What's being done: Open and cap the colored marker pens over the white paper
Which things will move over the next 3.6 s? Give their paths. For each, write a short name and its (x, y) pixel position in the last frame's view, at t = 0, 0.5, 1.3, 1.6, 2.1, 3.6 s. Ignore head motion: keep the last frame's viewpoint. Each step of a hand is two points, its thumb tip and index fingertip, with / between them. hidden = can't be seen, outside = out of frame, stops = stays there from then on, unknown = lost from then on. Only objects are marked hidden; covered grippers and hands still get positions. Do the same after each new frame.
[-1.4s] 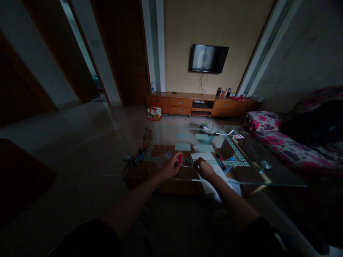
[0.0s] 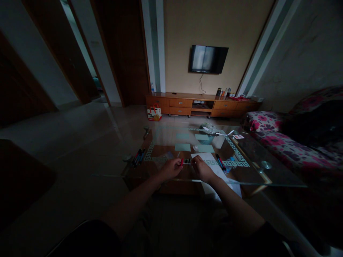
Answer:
thin white pen refill: (188, 163) (188, 165) (189, 162) (193, 157) (191, 158) (190, 161)
left hand: (183, 167)/(183, 166) (184, 168)/(184, 166) (187, 170)/(188, 168) (186, 172)/(186, 170) (186, 170)/(187, 169) (186, 171)/(186, 173)
right hand: (193, 163)/(192, 164) (192, 167)/(191, 166) (190, 160)/(190, 160) (199, 153)/(198, 154) (196, 154)/(195, 156) (191, 159)/(192, 162)

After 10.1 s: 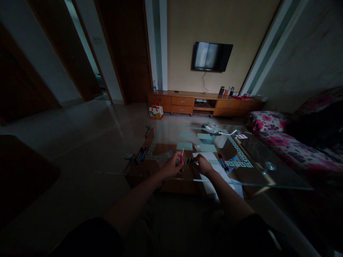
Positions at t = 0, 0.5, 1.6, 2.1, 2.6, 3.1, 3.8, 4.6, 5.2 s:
thin white pen refill: (183, 153) (183, 153) (188, 158) stops
left hand: (185, 163)/(183, 157) (185, 164)/(183, 157) (184, 170)/(187, 164) stops
right hand: (193, 164)/(192, 162) (195, 161)/(195, 162) (193, 152)/(193, 151) (193, 152)/(193, 151) (194, 152)/(193, 151) (192, 154)/(192, 153) (190, 157)/(190, 153) (189, 157)/(189, 158) (189, 158)/(189, 161)

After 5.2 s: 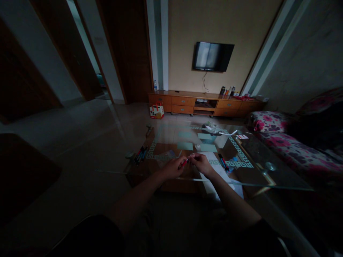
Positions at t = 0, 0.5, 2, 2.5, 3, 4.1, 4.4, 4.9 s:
thin white pen refill: (188, 159) (188, 159) (188, 156) (184, 154) (184, 153) (185, 156) stops
black pen grip section: hidden hidden hidden (191, 160) (191, 160) (193, 152) stops
right hand: (189, 157)/(189, 161) (189, 158)/(189, 161) (188, 159)/(188, 161) (198, 152)/(197, 154) (195, 158)/(192, 157) (198, 150)/(197, 150) stops

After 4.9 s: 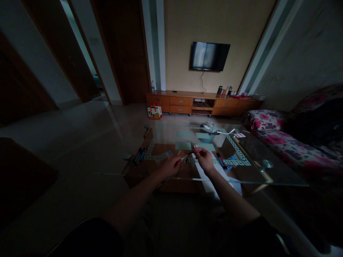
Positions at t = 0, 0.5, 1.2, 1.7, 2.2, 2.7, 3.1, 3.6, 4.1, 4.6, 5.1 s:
black pen grip section: (191, 153) (189, 155) (186, 157) (186, 158) (187, 159) stops
right hand: (195, 150)/(195, 150) (192, 152)/(192, 152) (189, 156)/(189, 154) (188, 159)/(187, 157) (187, 159)/(187, 160) (186, 162)/(186, 160) stops

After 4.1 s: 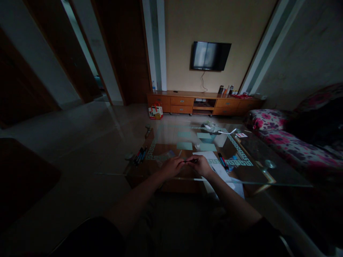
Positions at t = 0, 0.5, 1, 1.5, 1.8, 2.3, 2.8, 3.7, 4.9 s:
black pen grip section: (189, 161) (189, 160) (189, 161) (186, 161) (187, 161) (186, 161) (186, 161) (186, 162) (182, 155)
right hand: (186, 163)/(186, 161) (187, 163)/(186, 162) (186, 162)/(186, 162) (189, 160)/(189, 160) (189, 160)/(189, 161) (189, 159)/(190, 161) (189, 160)/(189, 162) (188, 162)/(188, 166) (193, 157)/(191, 157)

